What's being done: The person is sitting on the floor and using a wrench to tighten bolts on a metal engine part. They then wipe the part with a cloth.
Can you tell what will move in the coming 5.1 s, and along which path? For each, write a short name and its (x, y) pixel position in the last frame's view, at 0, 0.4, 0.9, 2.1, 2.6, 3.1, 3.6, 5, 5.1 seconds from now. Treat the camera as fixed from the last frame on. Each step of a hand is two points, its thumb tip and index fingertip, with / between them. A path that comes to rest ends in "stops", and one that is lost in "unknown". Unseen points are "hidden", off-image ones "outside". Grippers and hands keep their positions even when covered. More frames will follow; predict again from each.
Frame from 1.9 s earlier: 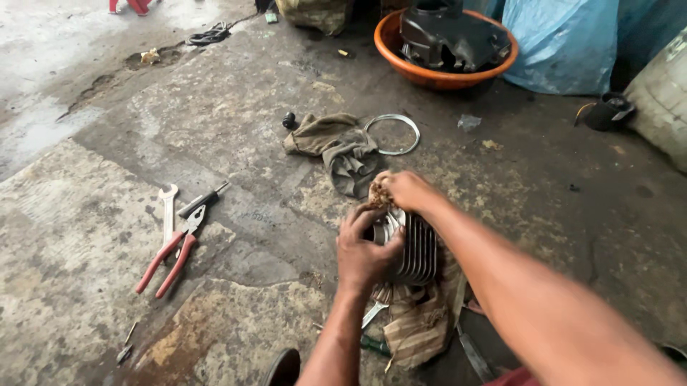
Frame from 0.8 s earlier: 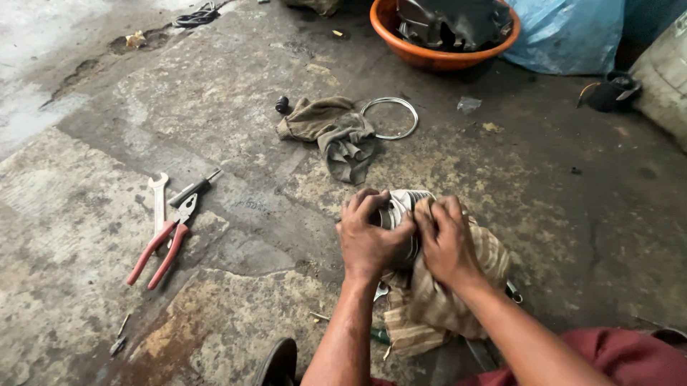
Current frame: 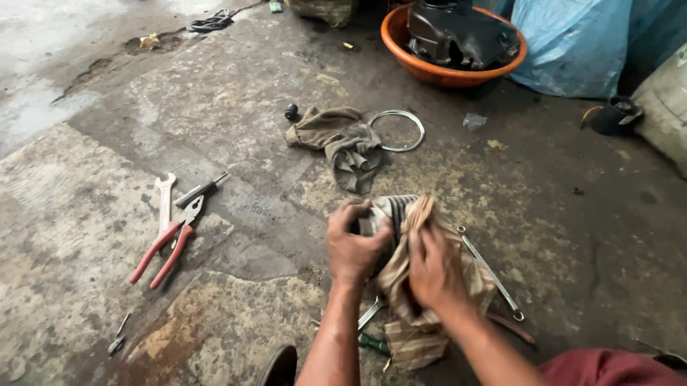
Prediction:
finned metal engine cylinder: (386, 222) (377, 215) (398, 230) (387, 217) (397, 221) (420, 225) (405, 218) (384, 215) (394, 220)
beige striped cloth: (429, 284) (430, 287) (432, 289) (433, 289) (423, 301) (424, 306) (425, 308) (420, 295) (419, 296)
left hand: (383, 219)/(367, 205) (381, 215)/(364, 206) (407, 240)/(394, 217) (379, 215)/(365, 207) (404, 232)/(386, 214) (422, 232)/(401, 213) (399, 222)/(379, 210) (395, 220)/(375, 209) (404, 229)/(384, 215)
right hand: (415, 231)/(416, 220) (394, 203)/(397, 183) (408, 192)/(402, 205) (396, 245)/(398, 215) (415, 202)/(419, 196) (435, 231)/(443, 226) (417, 241)/(423, 241) (407, 197)/(412, 193) (408, 191)/(414, 190)

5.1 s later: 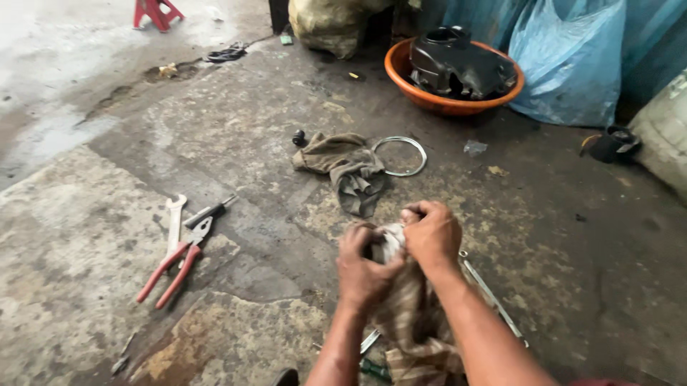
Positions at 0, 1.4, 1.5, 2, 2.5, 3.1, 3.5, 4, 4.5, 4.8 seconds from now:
finned metal engine cylinder: (391, 242) (401, 236) (406, 244) (405, 237) (413, 247) (410, 250) (401, 247) (400, 250) (377, 244) (372, 243)
beige striped cloth: (416, 320) (413, 327) (416, 330) (419, 329) (417, 330) (421, 335) (429, 339) (425, 321) (440, 350) (435, 346)
left hand: (400, 252)/(381, 238) (391, 237)/(376, 229) (393, 240)/(385, 231) (384, 238)/(380, 233) (388, 238)/(384, 232) (394, 242)/(392, 236) (377, 236)/(374, 231) (385, 240)/(382, 232) (340, 233)/(340, 234) (332, 237)/(332, 239)
right hand: (405, 215)/(410, 213) (413, 257)/(416, 250) (412, 244)/(418, 236) (410, 249)/(413, 244) (427, 280)/(427, 275) (434, 240)/(437, 234) (418, 264)/(417, 256) (420, 211)/(424, 209) (405, 351)/(416, 329) (420, 371)/(433, 306)

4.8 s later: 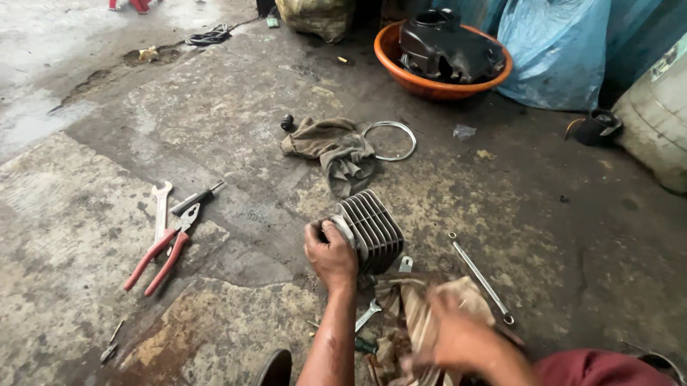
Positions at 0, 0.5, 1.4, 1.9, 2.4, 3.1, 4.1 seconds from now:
finned metal engine cylinder: (367, 229) (377, 228) (385, 225) (382, 241) (377, 234) (365, 230) (375, 235)
beige striped cloth: (429, 327) (589, 265) (548, 267) stops
left hand: (327, 224)/(327, 226) (356, 217)/(330, 214) (363, 213)/(349, 200) (360, 219)/(351, 210) (362, 223)/(340, 218) (355, 225)/(330, 224) (361, 223)/(345, 217)
right hand: (415, 352)/(427, 290) (564, 263)/(565, 232) (440, 236)/(442, 226) (424, 245)/(422, 234) (411, 229)/(407, 220) (392, 237)/(393, 230) (390, 210)/(388, 203)

